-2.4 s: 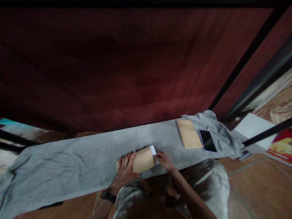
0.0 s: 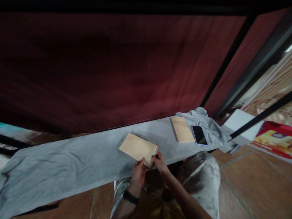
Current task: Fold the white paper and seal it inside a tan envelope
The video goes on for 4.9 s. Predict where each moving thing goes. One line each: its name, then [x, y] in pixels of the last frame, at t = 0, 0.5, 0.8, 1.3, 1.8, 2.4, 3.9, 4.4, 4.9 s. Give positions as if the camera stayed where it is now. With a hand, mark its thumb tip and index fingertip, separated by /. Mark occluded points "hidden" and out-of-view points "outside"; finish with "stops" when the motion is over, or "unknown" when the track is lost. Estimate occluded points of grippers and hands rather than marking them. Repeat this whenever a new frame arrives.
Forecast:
tan envelope: [139, 149] [142, 154] [144, 149] [146, 143] stops
left hand: [146, 158]/[145, 157] [142, 167]/[142, 163] [143, 167]/[140, 160] [146, 156]/[142, 150] [154, 139]/[153, 133] [153, 146]/[154, 139] [151, 156]/[154, 153] [152, 140]/[152, 133] [151, 149]/[152, 143]
right hand: [151, 155]/[151, 153] [149, 165]/[150, 165] [150, 158]/[150, 160] [155, 151]/[155, 148] [157, 153]/[157, 149] [156, 152]/[157, 150] [155, 154]/[151, 148] [155, 158]/[152, 150] [156, 156]/[153, 150]

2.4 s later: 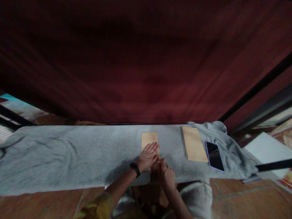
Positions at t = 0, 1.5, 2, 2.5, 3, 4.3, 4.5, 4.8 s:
left hand: [157, 156]/[160, 147] [154, 168]/[157, 164] [157, 147]/[158, 139] [154, 159]/[157, 151] [147, 167]/[151, 161] [159, 148]/[161, 141] [157, 148]/[157, 140] [149, 161]/[147, 150]
right hand: [160, 165]/[161, 161] [158, 166]/[155, 157] [158, 171]/[156, 160] [159, 169]/[156, 161] [159, 170]/[155, 162] [156, 179]/[153, 168] [155, 179]/[153, 167] [154, 178]/[154, 167]

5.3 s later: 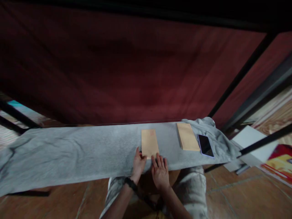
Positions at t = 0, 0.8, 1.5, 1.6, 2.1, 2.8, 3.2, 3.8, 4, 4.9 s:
left hand: [145, 156]/[142, 147] [152, 152]/[147, 144] [158, 146]/[159, 138] [159, 142]/[159, 135] [160, 141]/[160, 134] [157, 159]/[160, 150] [158, 169]/[159, 158] [157, 169]/[159, 156] [157, 169]/[159, 157] [160, 141]/[158, 134]
right hand: [154, 166]/[153, 157] [154, 153]/[150, 159] [155, 161]/[154, 153] [155, 161]/[154, 152] [155, 161]/[154, 152] [161, 159]/[157, 156] [153, 148]/[150, 143] [156, 144]/[157, 137] [159, 151]/[158, 143] [160, 162]/[158, 153]

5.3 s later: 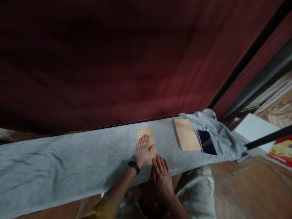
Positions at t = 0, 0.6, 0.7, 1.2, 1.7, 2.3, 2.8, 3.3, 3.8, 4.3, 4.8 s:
tan envelope: [147, 145] [146, 146] [147, 145] [147, 144] [146, 147] [147, 146] [148, 145] [149, 147] [149, 146] [148, 145] [158, 138]
left hand: [153, 146]/[149, 137] [145, 166]/[145, 155] [145, 166]/[146, 157] [148, 165]/[153, 159] [145, 159]/[145, 159] [154, 166]/[156, 163] [156, 149]/[156, 140] [158, 141]/[156, 132] [145, 160]/[143, 149] [143, 160]/[139, 150] [154, 156]/[150, 148]
right hand: [155, 171]/[153, 160] [155, 171]/[152, 161] [156, 171]/[153, 160] [160, 166]/[159, 155] [157, 165]/[156, 155] [158, 171]/[154, 161] [148, 175]/[146, 164] [147, 176]/[146, 163] [147, 176]/[147, 163] [146, 174]/[149, 160] [163, 157]/[161, 160]

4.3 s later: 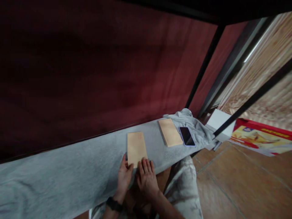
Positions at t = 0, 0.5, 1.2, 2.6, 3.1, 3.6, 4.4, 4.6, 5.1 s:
tan envelope: [137, 149] [146, 140] [165, 130] [171, 132] stops
smartphone in a lavender case: [187, 136] [187, 136] [187, 136] [186, 134] [185, 135] [171, 145] [130, 173] [129, 172] [125, 160]
left hand: [133, 163]/[128, 154] [143, 156]/[138, 150] [149, 160]/[148, 156] [170, 146]/[166, 141] [176, 149]/[170, 141] [163, 155]/[168, 154] [121, 170]/[130, 168] [118, 170]/[130, 166] [118, 157]/[129, 155]
right hand: [137, 176]/[139, 163] [151, 155]/[150, 160] [169, 141]/[169, 146] [188, 139]/[192, 136] [192, 133]/[188, 135] unknown

